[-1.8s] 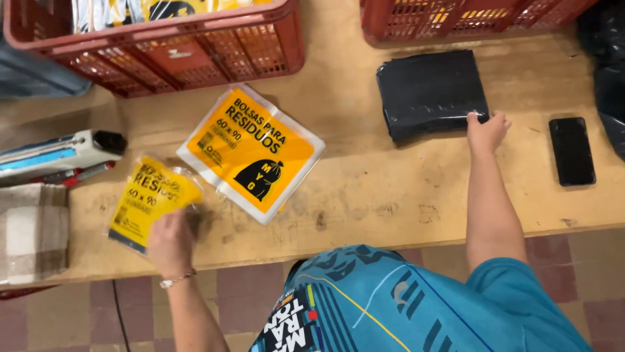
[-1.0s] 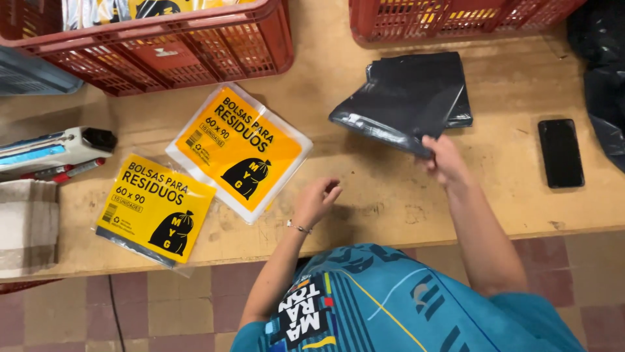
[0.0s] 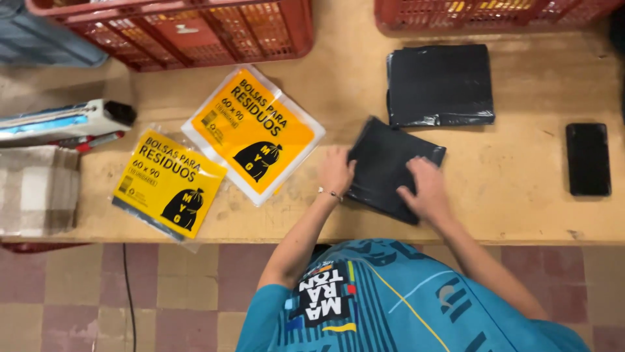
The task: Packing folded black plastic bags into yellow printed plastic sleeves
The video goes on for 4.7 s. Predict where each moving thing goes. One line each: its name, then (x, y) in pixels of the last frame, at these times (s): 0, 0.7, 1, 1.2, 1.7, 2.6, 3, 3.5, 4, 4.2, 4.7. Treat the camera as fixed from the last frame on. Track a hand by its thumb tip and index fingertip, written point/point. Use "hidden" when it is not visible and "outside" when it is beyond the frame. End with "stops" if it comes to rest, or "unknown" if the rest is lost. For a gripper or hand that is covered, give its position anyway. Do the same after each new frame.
folded black plastic bags: (393, 170) (387, 182) (367, 180) (343, 182) (308, 197) (302, 191) (320, 216) hidden hidden hidden hidden
yellow printed plastic sleeve: (253, 133) (252, 128) (252, 124) (252, 124) (250, 128) (255, 129) (311, 176) (295, 155) (133, 175) (152, 177) (144, 180)
folded black plastic bags: (440, 85) (440, 85) (440, 85) (440, 85) (440, 85) (440, 85) (440, 85) (440, 85) (440, 85) (441, 90) (407, 113)
left hand: (356, 161)/(348, 152) (280, 163)/(273, 160) (284, 155)/(279, 156) (282, 149)/(280, 152) (285, 151)/(282, 149) (257, 195)/(253, 187) (287, 240)/(285, 232) (277, 206)/(270, 182) (111, 179)/(108, 182) (185, 185)/(188, 196) (320, 169)/(316, 166)
right hand: (397, 186)/(407, 161) (408, 173)/(408, 175) (388, 175)/(390, 179) (364, 177)/(366, 179) (316, 186)/(317, 187) (308, 134)/(309, 135) (356, 204)/(363, 204) (294, 197)/(296, 205) (465, 114)/(490, 108) (479, 114)/(499, 118) (420, 158)/(426, 158)

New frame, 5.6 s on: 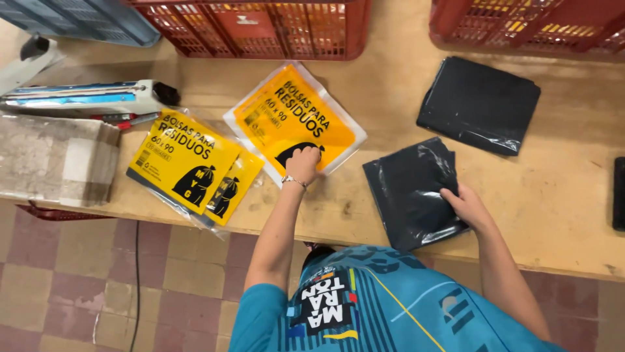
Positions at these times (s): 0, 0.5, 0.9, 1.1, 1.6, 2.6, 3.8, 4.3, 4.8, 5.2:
folded black plastic bags: (415, 194) (380, 197) (383, 198) (381, 195) (381, 194) (365, 188) (349, 209) hidden hidden hidden
yellow printed plastic sleeve: (295, 123) (295, 126) (291, 126) (290, 125) (293, 127) (292, 128) (330, 165) (339, 161) (308, 178) (191, 138)
left hand: (320, 172)/(316, 161) (323, 160)/(317, 157) (321, 153)/(320, 154) (315, 152)/(314, 150) (322, 154)/(319, 154) (329, 155)/(319, 151) (316, 232)/(318, 226) (335, 212)/(324, 184) (298, 182)/(298, 179) (147, 167)/(143, 171)
right hand: (441, 186)/(438, 184) (406, 192)/(404, 191) (410, 194)/(409, 194) (408, 191)/(407, 191) (407, 186)/(406, 188) (387, 182)/(385, 184) (384, 192)/(391, 194) (339, 198)/(346, 189) (364, 172)/(369, 161) (456, 145)/(454, 126)

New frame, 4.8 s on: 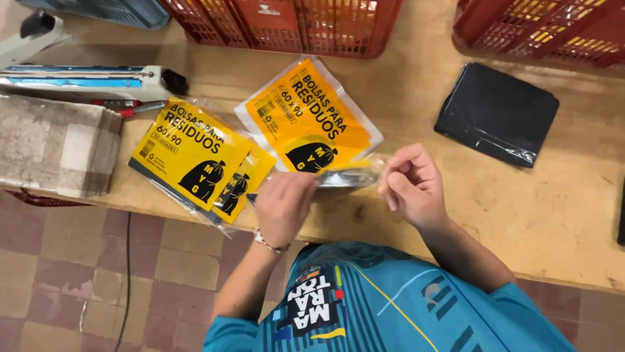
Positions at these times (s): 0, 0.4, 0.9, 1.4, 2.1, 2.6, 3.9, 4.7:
yellow printed plastic sleeve: (327, 178) (202, 129) (198, 159) stops
folded black plastic bags: (497, 114) (497, 114) (482, 119) (428, 172) (423, 183) (441, 188) (425, 197) (423, 201)
yellow printed plastic sleeve: (308, 119) (308, 119) (308, 119) (308, 119) (307, 123) (324, 132) stops
left hand: (316, 182)/(316, 178) (164, 161)/(158, 164) (270, 185)/(271, 178) (322, 175)/(317, 161) (320, 152)/(320, 156) (348, 160)/(346, 163) (361, 158)/(353, 155) (368, 156)/(359, 160)
right hand: (387, 175)/(393, 165) (469, 149)/(468, 131) (480, 140)/(474, 130) (424, 185)/(430, 166) (433, 188)/(449, 179) (453, 191)/(462, 186) (447, 199)/(448, 199) (446, 206)/(445, 207)

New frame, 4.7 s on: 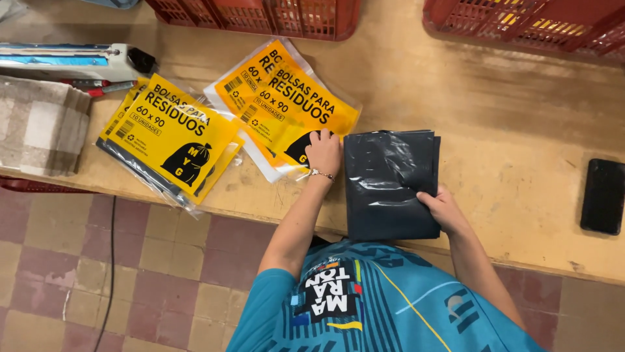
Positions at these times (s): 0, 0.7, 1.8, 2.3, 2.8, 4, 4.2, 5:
folded black plastic bags: (392, 185) (382, 184) (344, 187) (353, 195) (355, 196) hidden hidden hidden
yellow printed plastic sleeve: (297, 118) (300, 118) (294, 123) (362, 132) (358, 124) (20, 189) (50, 164) (160, 133)
left hand: (342, 141)/(334, 145) (337, 145)/(335, 145) (304, 181)/(294, 172) (310, 221)/(306, 214) (317, 175)/(315, 176) (151, 156)/(161, 131) (105, 130)/(121, 117) (149, 119)/(141, 118)
right hand: (417, 191)/(417, 192) (405, 188)/(404, 190) (352, 127)/(359, 121) (395, 185)/(398, 182) (398, 167)/(399, 165) (74, 175)/(110, 186) (104, 117)/(123, 128) (199, 179)/(203, 187)

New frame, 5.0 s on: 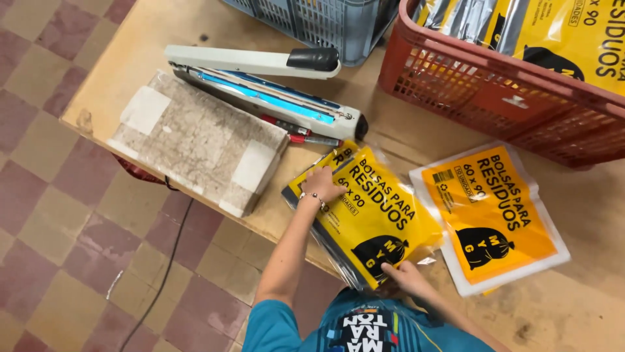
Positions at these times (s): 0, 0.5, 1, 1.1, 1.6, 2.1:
yellow printed plastic sleeve: (371, 215) (371, 220) (368, 220) (373, 228) (378, 227) (360, 234)
left hand: (348, 188)/(332, 179) (338, 192)/(339, 183) (339, 192)/(330, 175) (345, 199)/(340, 178) (345, 194)/(331, 180) (324, 261)/(313, 257)
right hand: (382, 266)/(378, 273) (379, 277)/(383, 283) (375, 265)/(376, 264) (378, 264)/(378, 271) (426, 219)/(441, 229) (377, 207)/(376, 207)

